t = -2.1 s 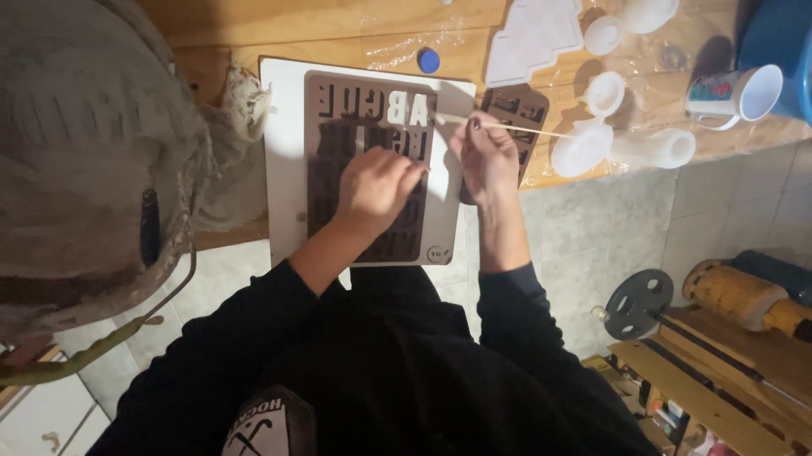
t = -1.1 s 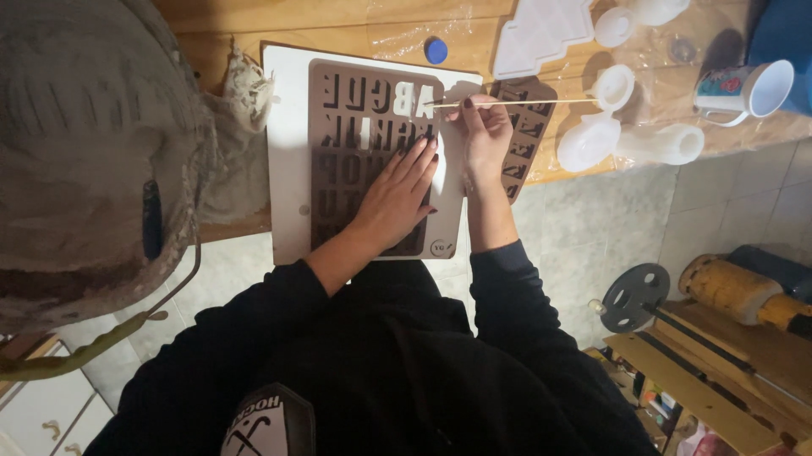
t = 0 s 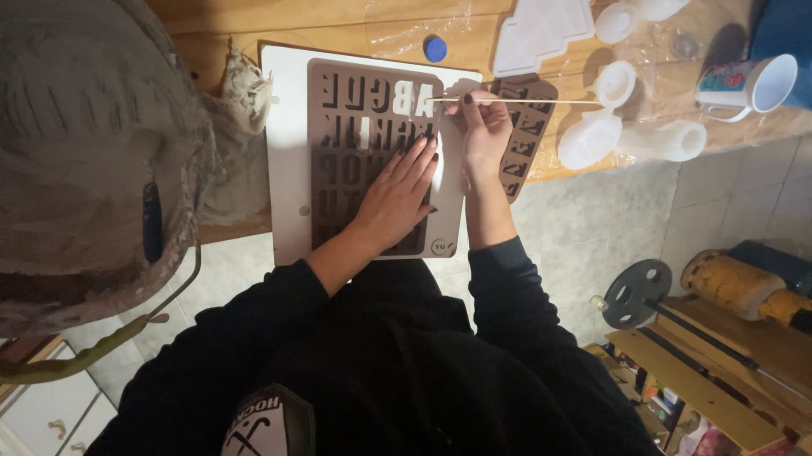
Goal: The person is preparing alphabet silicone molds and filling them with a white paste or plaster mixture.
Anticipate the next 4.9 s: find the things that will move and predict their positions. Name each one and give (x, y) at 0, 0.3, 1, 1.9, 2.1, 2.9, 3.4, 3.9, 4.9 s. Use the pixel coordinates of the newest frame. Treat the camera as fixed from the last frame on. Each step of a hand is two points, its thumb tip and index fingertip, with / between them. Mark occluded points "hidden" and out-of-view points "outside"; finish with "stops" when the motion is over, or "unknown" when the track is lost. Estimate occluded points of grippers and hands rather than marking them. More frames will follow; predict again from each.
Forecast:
thin wooden skewer: (513, 101) (511, 101) (514, 102) (513, 101) (514, 100) (515, 100) (515, 101) (515, 97) (522, 117)
left hand: (433, 212)/(436, 156) (432, 211)/(435, 155) (434, 209)/(436, 156) (433, 210)/(436, 155) (433, 208)/(436, 155) (433, 209)/(436, 154) (433, 209)/(436, 155) (434, 207)/(436, 153) (418, 183)/(419, 181)
right hand: (468, 97)/(470, 95) (468, 100)/(470, 97) (469, 97)/(470, 94) (469, 98)/(471, 96) (470, 97)/(471, 95) (470, 95)/(472, 93) (469, 95)/(470, 93) (470, 94)/(471, 91) (481, 118)/(482, 113)

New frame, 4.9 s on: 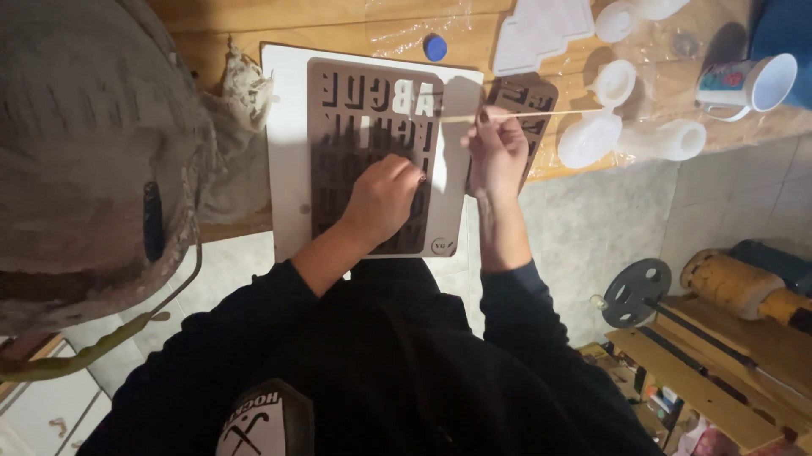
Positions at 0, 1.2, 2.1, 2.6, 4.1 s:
thin wooden skewer: (520, 115) (507, 132) (538, 146) (527, 106) (370, 136)
left hand: (416, 182)/(417, 180) (424, 180)/(408, 185) (299, 207)/(296, 197) (316, 222)/(301, 181) (304, 235)/(286, 199)
right hand: (479, 116)/(480, 111) (451, 161)/(452, 155) (497, 139)/(492, 145) (473, 98)/(474, 97) (268, 152)/(276, 156)

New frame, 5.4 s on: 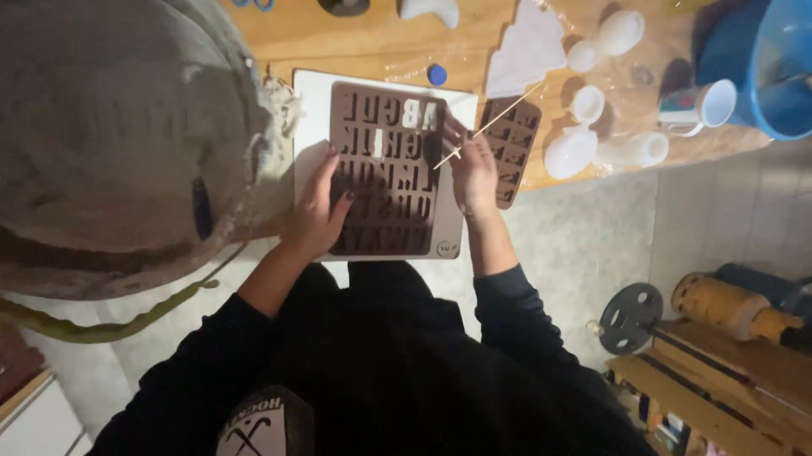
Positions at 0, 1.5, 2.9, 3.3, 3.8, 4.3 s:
thin wooden skewer: (490, 124) (505, 119) (490, 149) (542, 131) (512, 125) (501, 118)
left hand: (347, 192)/(334, 154) (352, 197)/(338, 159) (413, 198)/(408, 200) (340, 177)/(351, 174) (361, 245)/(368, 207) (105, 201)/(87, 175)
right hand: (466, 134)/(453, 120) (475, 113)/(468, 121) (452, 166)/(442, 173) (512, 131)/(508, 132) (480, 118)/(476, 120) (470, 114)/(466, 117)

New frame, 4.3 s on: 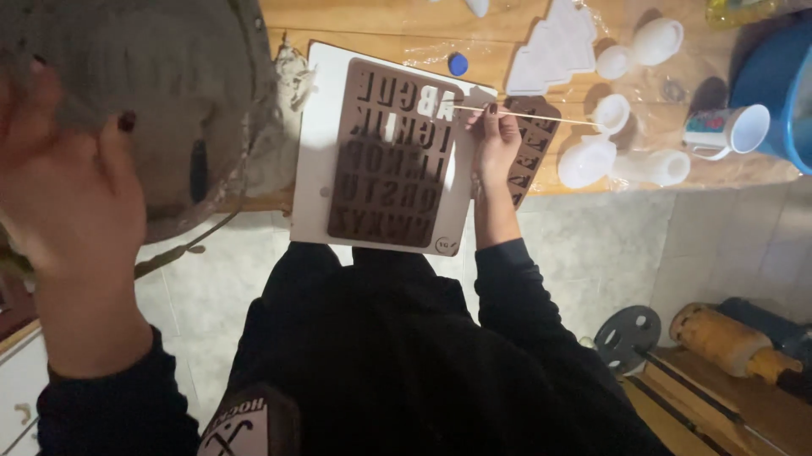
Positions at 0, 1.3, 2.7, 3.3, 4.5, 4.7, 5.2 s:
thin wooden skewer: (524, 115) (525, 116) (528, 110) (528, 108) (459, 110) (455, 95) (457, 93)
left hand: (108, 159)/(92, 131) (319, 205)/(342, 182) (403, 168)/(382, 172) (403, 167)/(383, 172) (366, 159)/(357, 141) stops
right hand: (492, 107)/(488, 111) (495, 104)/(488, 104) (494, 104)/(488, 108) (494, 102)/(487, 107) (458, 140)/(455, 109) (454, 133)/(452, 105) (455, 132)/(451, 107)

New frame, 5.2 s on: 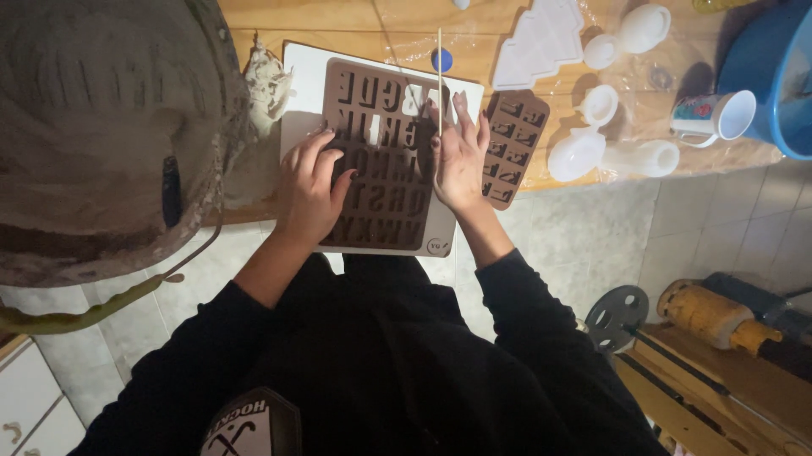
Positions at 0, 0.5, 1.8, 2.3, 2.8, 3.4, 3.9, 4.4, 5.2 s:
thin wooden skewer: (440, 99) (494, 139) (410, 88) (404, 133) (420, 75) (434, 89) (330, 122) (306, 115) (266, 105)
left hand: (351, 171)/(338, 154) (371, 176)/(361, 149) (343, 190)/(356, 173) (363, 202)/(360, 183) (343, 192)/(354, 172) (358, 198)/(352, 171) (276, 195)/(272, 174) (201, 261)/(204, 246) (325, 198)/(318, 158)
right hand: (439, 139)/(435, 113) (482, 152)/(468, 119) (422, 135)/(419, 106) (391, 204)/(369, 193) (427, 129)/(422, 99) (415, 166)/(391, 151) (328, 160)/(318, 161) (297, 194)/(291, 161) (452, 134)/(458, 133)

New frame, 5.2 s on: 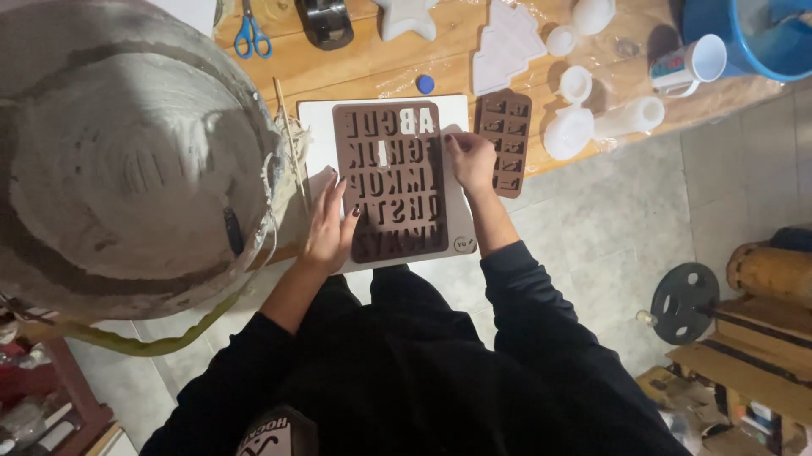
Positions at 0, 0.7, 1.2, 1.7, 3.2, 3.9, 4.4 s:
brown alphabet silicone mold: (391, 180) (392, 178) (393, 177) (394, 175) (328, 187) stops
white rectangular board: (388, 181) (391, 178) (390, 179) (392, 177) (327, 190) stops
tall translucent cylindrical mold: (631, 118) (631, 118) (631, 118) (631, 118) (619, 124) (615, 63) (549, 72)
small round translucent cup mold: (575, 84) (575, 84) (575, 84) (575, 84) (587, 88) (513, 33) (480, 34)
left hand: (354, 209)/(341, 177) (359, 205)/(342, 172) (359, 204)/(341, 171) (360, 204)/(341, 169) (574, 113)/(570, 66) (524, 48)/(504, 21) (487, 57)/(471, 16)
right hand: (451, 136)/(456, 135) (451, 135)/(454, 132) (457, 135)/(459, 134) (454, 148)/(458, 145) (606, 135)/(627, 113) (616, 72)/(640, 38) (580, 78)/(586, 29)

